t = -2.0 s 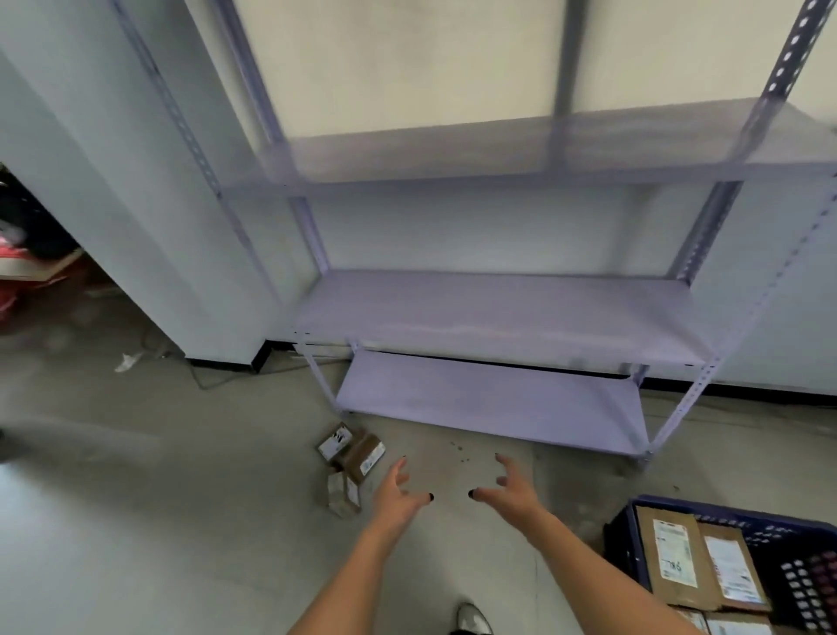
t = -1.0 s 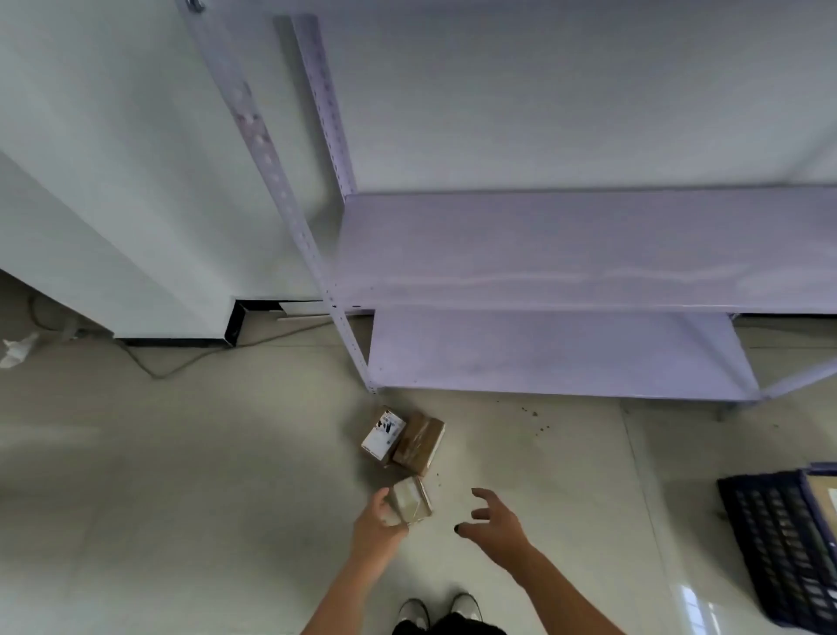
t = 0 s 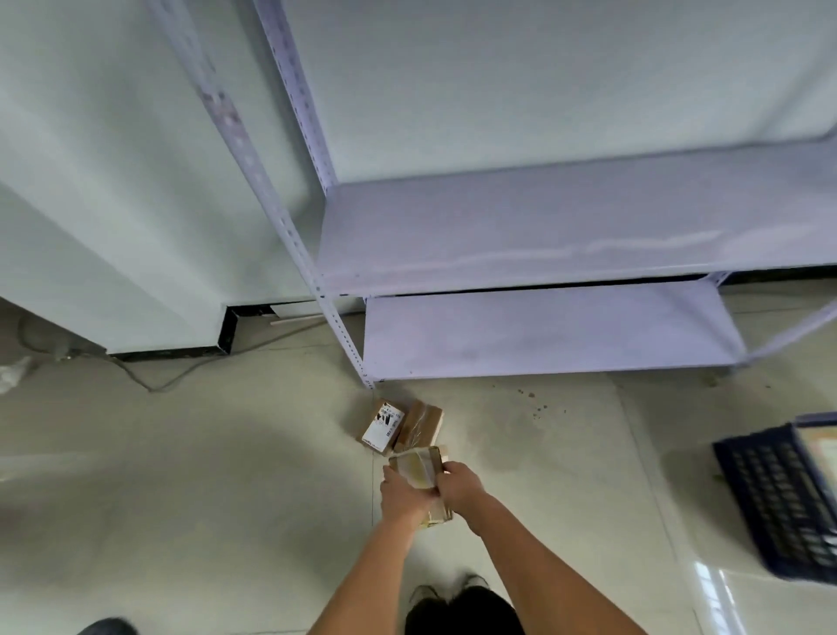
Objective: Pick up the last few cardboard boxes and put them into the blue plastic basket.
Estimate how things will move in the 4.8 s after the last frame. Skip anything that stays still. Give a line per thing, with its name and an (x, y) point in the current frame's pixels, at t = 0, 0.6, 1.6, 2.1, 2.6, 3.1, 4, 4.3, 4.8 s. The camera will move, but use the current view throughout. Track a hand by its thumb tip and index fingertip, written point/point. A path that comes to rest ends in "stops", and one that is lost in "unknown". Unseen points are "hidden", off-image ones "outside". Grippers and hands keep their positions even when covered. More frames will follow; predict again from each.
small taped cardboard box with white label: (420, 481) (793, 467) outside outside outside outside outside stops
left hand: (448, 489)/(406, 474) outside/(815, 472) outside outside outside outside outside outside outside
right hand: (438, 476)/(431, 477) outside outside outside outside outside outside outside outside

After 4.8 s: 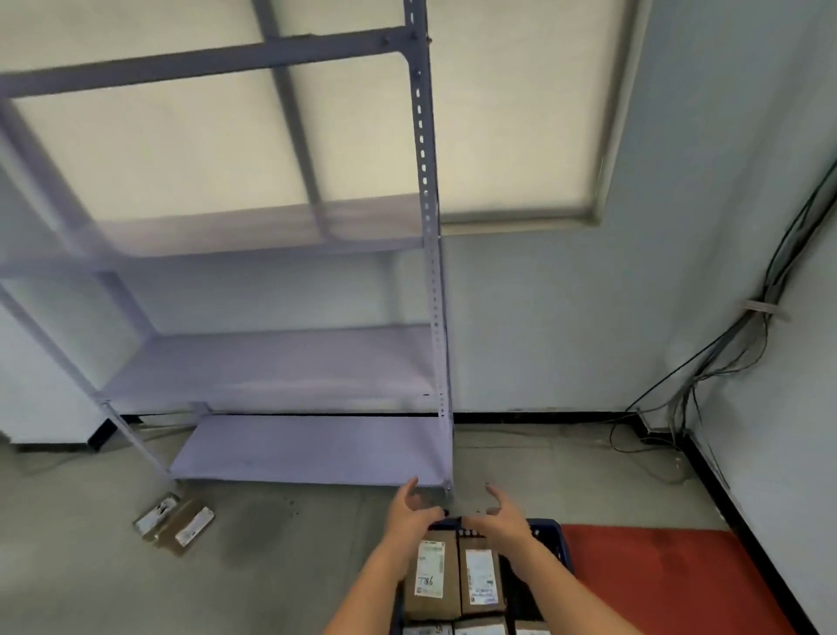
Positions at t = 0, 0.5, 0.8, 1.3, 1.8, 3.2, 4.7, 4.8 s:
long brown cardboard box with white label: (187, 526) (187, 526) (187, 526) (187, 526) (187, 526) (61, 465) (361, 498) (383, 503)
left hand: (444, 519)/(420, 480) (199, 470)/(196, 438) (138, 454)/(137, 431) (13, 447)/(26, 427) (17, 479)/(41, 470) (3, 465)/(27, 437) (326, 474)/(326, 456) (355, 471)/(356, 453)
right hand: (461, 526)/(484, 489) (204, 474)/(258, 442) (141, 454)/(197, 425) (24, 450)/(83, 432) (45, 483)/(89, 472) (28, 453)/(62, 449) (342, 500)/(400, 478) (363, 507)/(416, 489)

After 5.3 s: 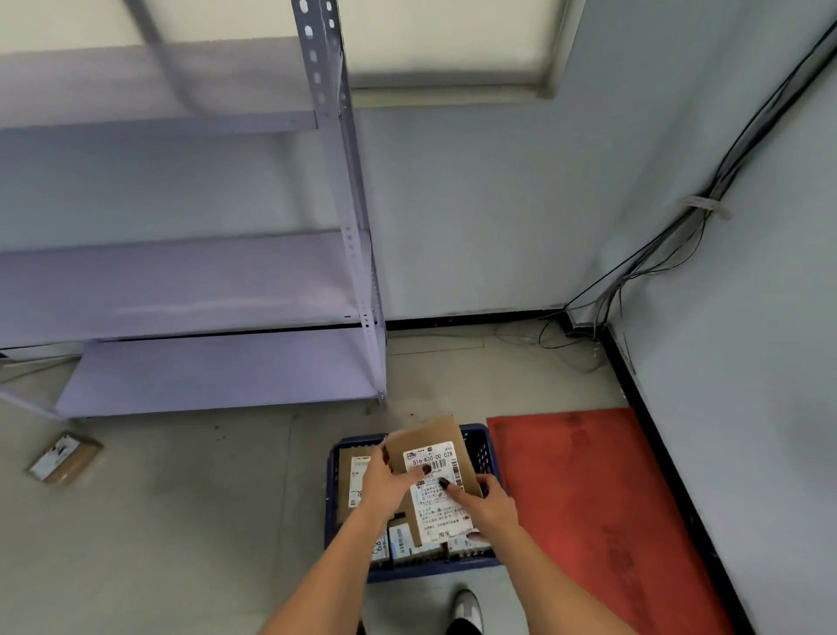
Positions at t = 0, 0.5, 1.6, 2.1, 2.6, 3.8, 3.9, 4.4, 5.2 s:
long brown cardboard box with white label: (435, 483) (465, 490) (451, 471) stops
left hand: (428, 472)/(399, 443) (455, 493)/(441, 476) (452, 481)/(443, 468) (438, 490)/(419, 456) (229, 511)/(214, 456) outside outside outside (18, 471)/(20, 467)
right hand: (440, 483)/(464, 482) (471, 488)/(488, 481) (458, 482)/(460, 468) (444, 488)/(451, 454) (252, 532)/(298, 475) outside outside outside (51, 444)/(61, 445)

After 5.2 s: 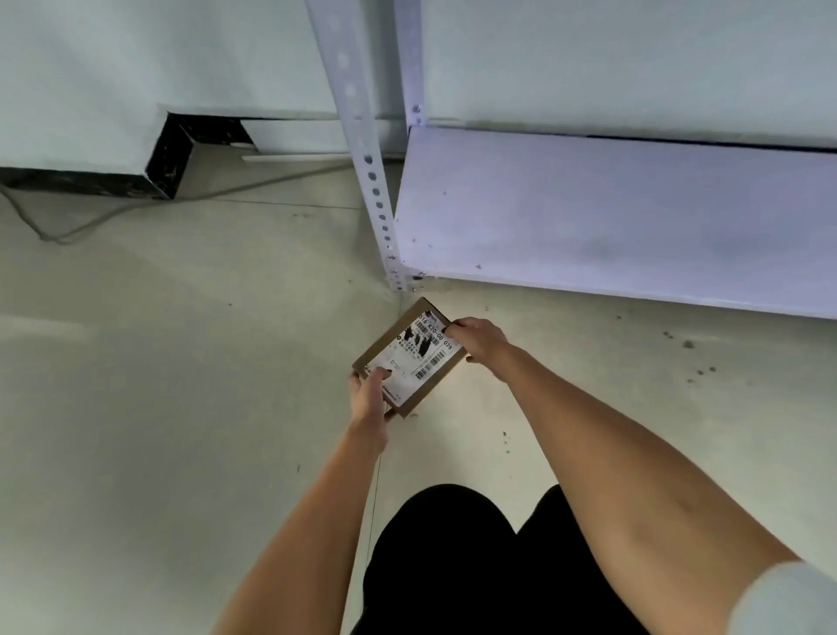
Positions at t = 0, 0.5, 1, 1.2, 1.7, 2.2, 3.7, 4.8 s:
flat cardboard box with black-scribbled label: (412, 356) hidden hidden hidden hidden hidden outside outside

